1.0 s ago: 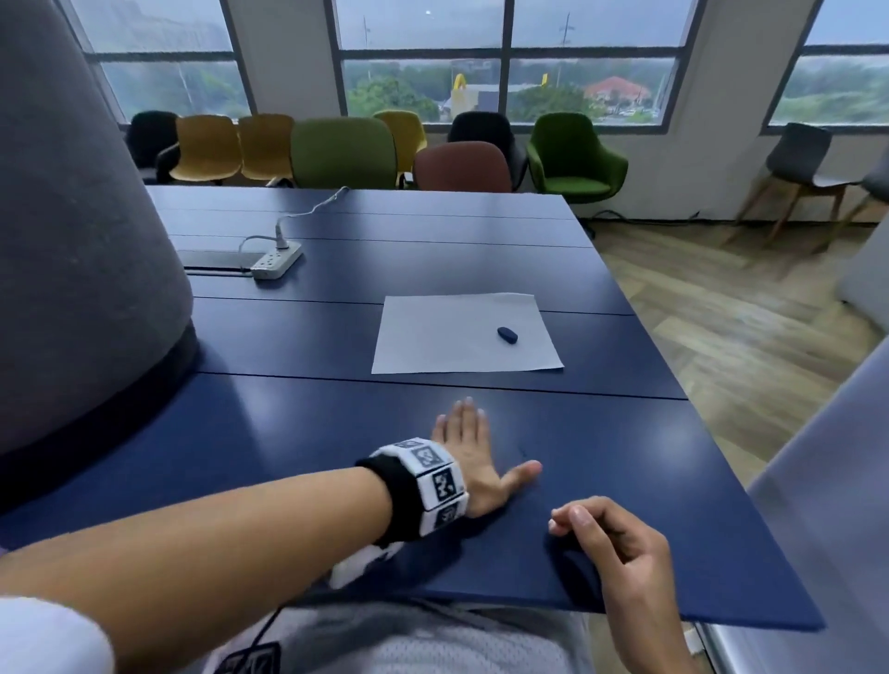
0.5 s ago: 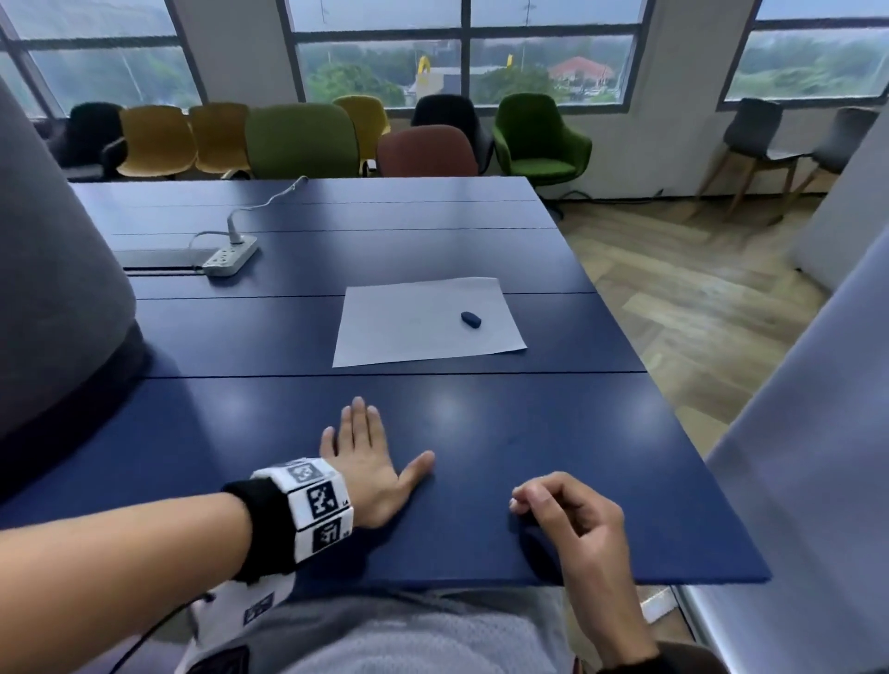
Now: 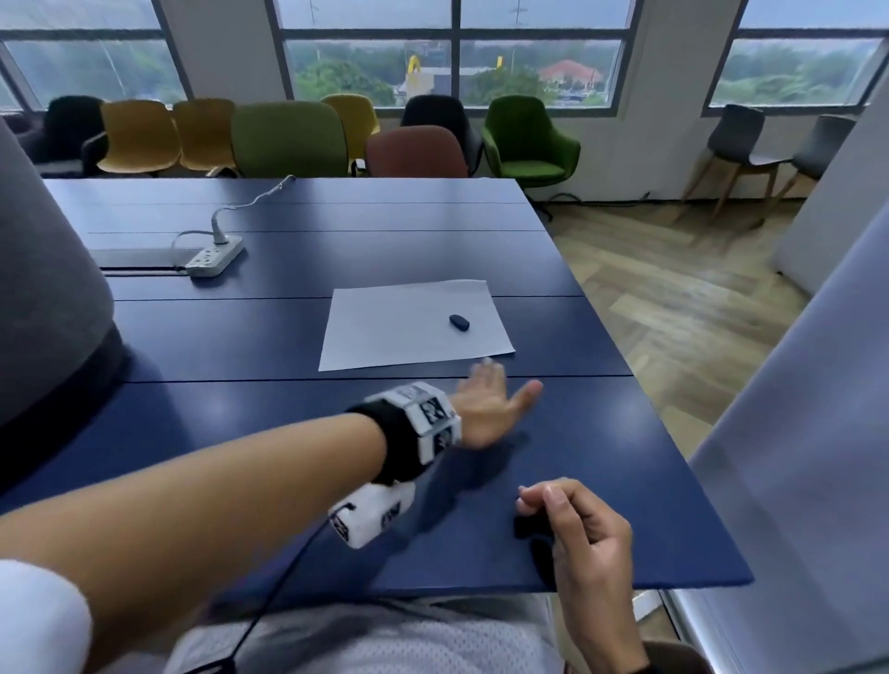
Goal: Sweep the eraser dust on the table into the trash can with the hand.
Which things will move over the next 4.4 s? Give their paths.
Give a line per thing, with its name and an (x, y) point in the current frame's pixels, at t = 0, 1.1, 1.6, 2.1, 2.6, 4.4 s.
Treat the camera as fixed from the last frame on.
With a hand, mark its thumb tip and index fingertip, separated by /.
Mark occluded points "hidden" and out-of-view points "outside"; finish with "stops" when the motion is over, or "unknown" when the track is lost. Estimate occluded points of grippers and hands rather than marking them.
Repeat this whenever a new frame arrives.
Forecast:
left hand: (535, 391)/(492, 369) (494, 460)/(428, 409) (714, 416)/(633, 407) (608, 457)/(521, 412) (551, 445)/(484, 404) (579, 503)/(585, 386)
right hand: (549, 494)/(521, 505) (615, 518)/(568, 534) (642, 537)/(601, 557) (655, 538)/(601, 559) (719, 572)/(642, 575) outside

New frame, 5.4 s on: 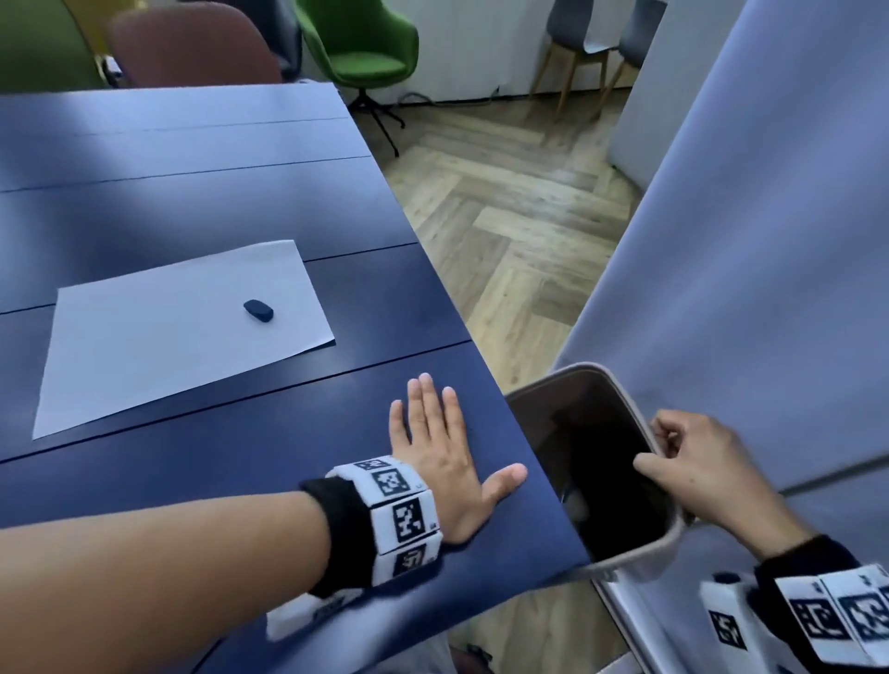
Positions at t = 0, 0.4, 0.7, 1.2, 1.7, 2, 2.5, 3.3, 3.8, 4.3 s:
small beige trash can: (597, 472) (608, 479) (587, 491) (582, 513) (576, 520) (587, 514) (579, 512) (577, 500) (560, 554) (537, 620)
left hand: (517, 446)/(440, 385) (609, 430)/(521, 375) (480, 411)/(427, 345) (443, 471)/(373, 395) (637, 523)/(561, 447) (514, 487)/(441, 389) (565, 571)/(465, 509) (680, 600)/(592, 479) (433, 557)/(427, 417) (441, 564)/(431, 413)
right hand: (642, 462)/(672, 459) (654, 467)/(686, 469) (635, 469)/(665, 469) (627, 484)/(653, 485) (619, 488)/(644, 491) (632, 489)/(659, 493) (618, 488)/(646, 494) (604, 488)/(629, 498) (607, 565)/(610, 555) (575, 618)/(580, 622)

